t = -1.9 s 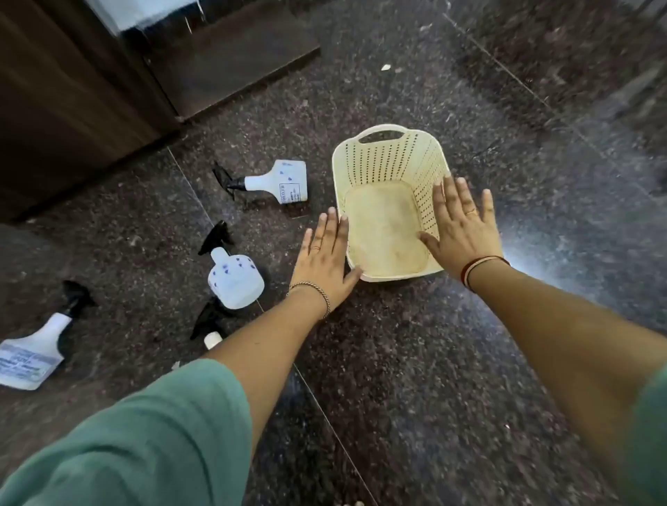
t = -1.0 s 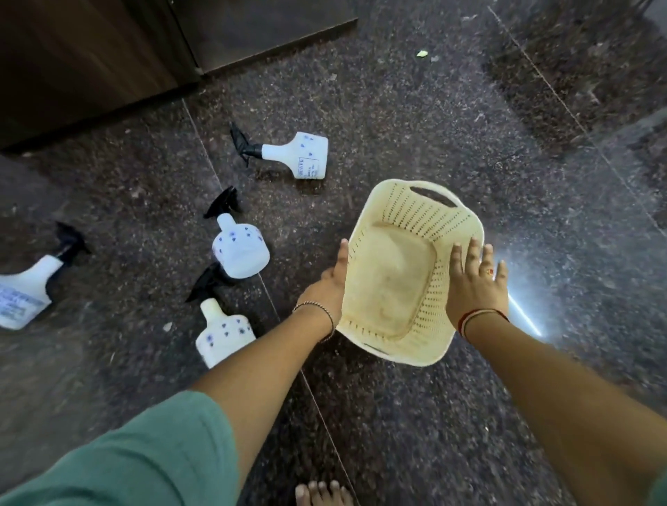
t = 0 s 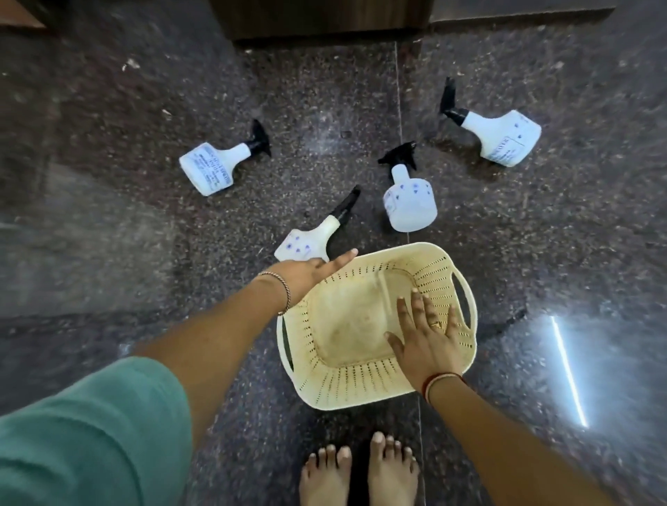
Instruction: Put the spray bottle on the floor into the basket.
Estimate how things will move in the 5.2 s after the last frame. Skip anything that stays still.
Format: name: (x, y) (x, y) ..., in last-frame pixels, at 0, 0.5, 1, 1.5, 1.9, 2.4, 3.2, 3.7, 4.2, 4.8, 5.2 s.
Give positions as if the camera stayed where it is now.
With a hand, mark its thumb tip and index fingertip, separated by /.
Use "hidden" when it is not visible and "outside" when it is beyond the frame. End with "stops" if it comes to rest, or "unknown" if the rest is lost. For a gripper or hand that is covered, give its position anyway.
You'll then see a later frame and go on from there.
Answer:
cream plastic basket: (370, 326) (335, 324) (336, 320) (341, 315) (337, 317) stops
white spray bottle with black trigger: (307, 242) (307, 242) (307, 242) (276, 192) (284, 183) (251, 325) (298, 349) (293, 343) stops
white spray bottle with black trigger: (409, 201) (409, 201) (409, 201) (409, 201) (409, 201) (409, 201) (409, 201) (409, 201) (407, 201) (377, 207) (352, 320)
left hand: (305, 282)/(352, 245) (272, 278)/(314, 244) (321, 202)/(303, 156) (315, 193)/(314, 173) (295, 166)/(268, 143) (271, 314)/(256, 304) (292, 356)/(287, 335) (281, 301)/(276, 281) (348, 279)/(338, 258) (320, 231)/(309, 209) (347, 288)/(333, 259)
right hand: (387, 326)/(402, 291) (373, 312)/(351, 271) (413, 263)/(402, 240) (409, 263)/(400, 247) (410, 266)/(404, 251) (405, 279)/(410, 256) (416, 279)/(411, 264) (411, 209)/(439, 197) (381, 204)/(423, 178) (342, 242)/(387, 183) (310, 356)/(345, 295)

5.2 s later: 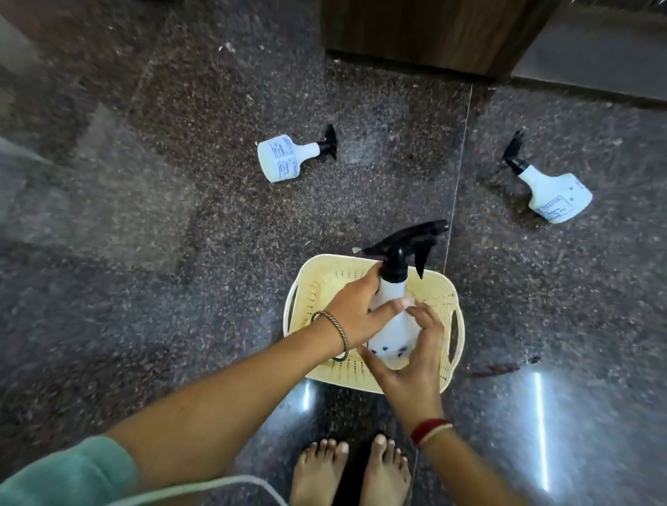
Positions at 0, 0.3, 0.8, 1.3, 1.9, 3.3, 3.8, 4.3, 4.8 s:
white spray bottle with black trigger: (393, 326) (402, 318) (365, 296) (340, 291) hidden (354, 292) stops
white spray bottle with black trigger: (555, 194) (555, 194) (555, 194) (555, 194) (555, 194) hidden hidden hidden (439, 293)
white spray bottle with black trigger: (283, 158) (283, 158) (283, 158) (283, 158) (283, 158) (283, 158) (306, 182) (338, 217) (391, 273)
left hand: (408, 296)/(397, 269) (408, 311)/(408, 289) (362, 314)/(345, 277) (318, 326)/(331, 310) (410, 285)/(408, 264) unknown
right hand: (359, 347)/(406, 302) (414, 298)/(436, 269) (362, 274)/(372, 276) (340, 271)/(346, 274) (451, 226)/(474, 213) unknown

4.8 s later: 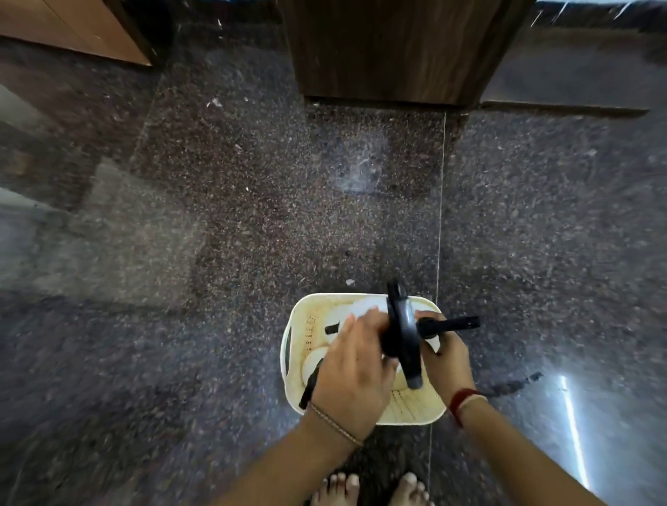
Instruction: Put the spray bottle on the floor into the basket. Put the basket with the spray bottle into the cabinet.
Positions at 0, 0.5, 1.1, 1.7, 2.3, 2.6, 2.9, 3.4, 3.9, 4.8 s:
white spray bottle with black trigger: (340, 321) (340, 321) (340, 321) (340, 321) (340, 321) (340, 321) (340, 321) (361, 331) (351, 333) (351, 333)
white spray bottle with black trigger: (425, 326) (406, 339) (397, 332) (398, 335) stops
white spray bottle with black trigger: (371, 318) (376, 383) (377, 372) stops
left hand: (391, 349)/(384, 316) (376, 408)/(392, 383) (371, 400)/(390, 373) (343, 418)/(375, 383) (298, 352)/(257, 313) (295, 360)/(268, 324) (348, 331)/(330, 294) (347, 321)/(349, 311) (349, 330)/(310, 302) (312, 323)/(266, 293)
right hand: (414, 337)/(413, 320) (405, 346)/(408, 327) (398, 335)/(400, 318) (413, 376)/(420, 344) (431, 376)/(464, 320) (432, 377)/(478, 333) (436, 346)/(461, 322) (406, 324)/(420, 316) (413, 338)/(453, 329) (436, 340)/(501, 330)

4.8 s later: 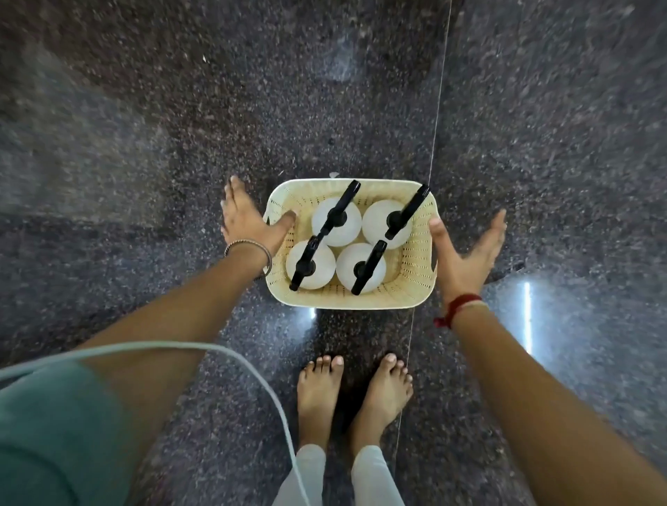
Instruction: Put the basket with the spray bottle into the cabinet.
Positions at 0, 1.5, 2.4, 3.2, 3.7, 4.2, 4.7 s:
cream plastic basket: (351, 244) (388, 234) outside outside outside outside outside
left hand: (292, 212)/(237, 179) (292, 213)/(292, 190) outside outside outside outside outside
right hand: (430, 219)/(499, 210) (475, 252)/(471, 241) outside outside outside outside outside

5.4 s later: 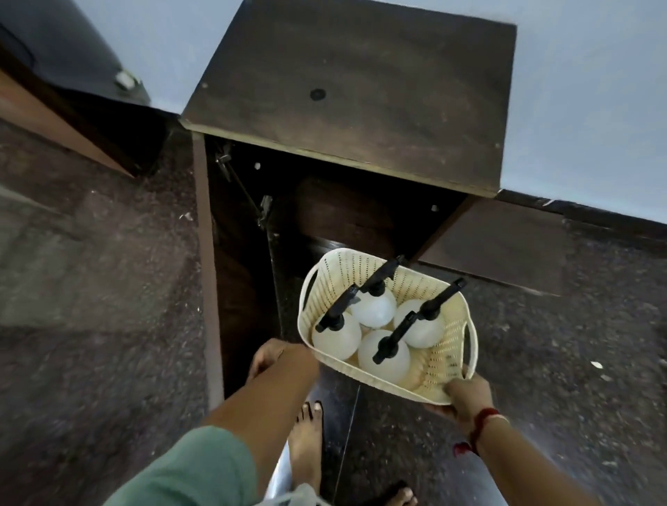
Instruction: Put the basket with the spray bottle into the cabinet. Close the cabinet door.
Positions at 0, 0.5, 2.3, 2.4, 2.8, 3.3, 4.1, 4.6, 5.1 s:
cream plastic basket: (386, 326) (339, 253) hidden (346, 183) (340, 192) (340, 192) (340, 192) hidden hidden
dark wooden cabinet door: (235, 287) (194, 207) (194, 207) (194, 207) (194, 207) (194, 207) (288, 234) (328, 197) (330, 191)
left hand: (282, 389)/(272, 385) (274, 267)/(265, 254) unknown
right hand: (446, 391)/(439, 372) (390, 297)/(388, 290) unknown

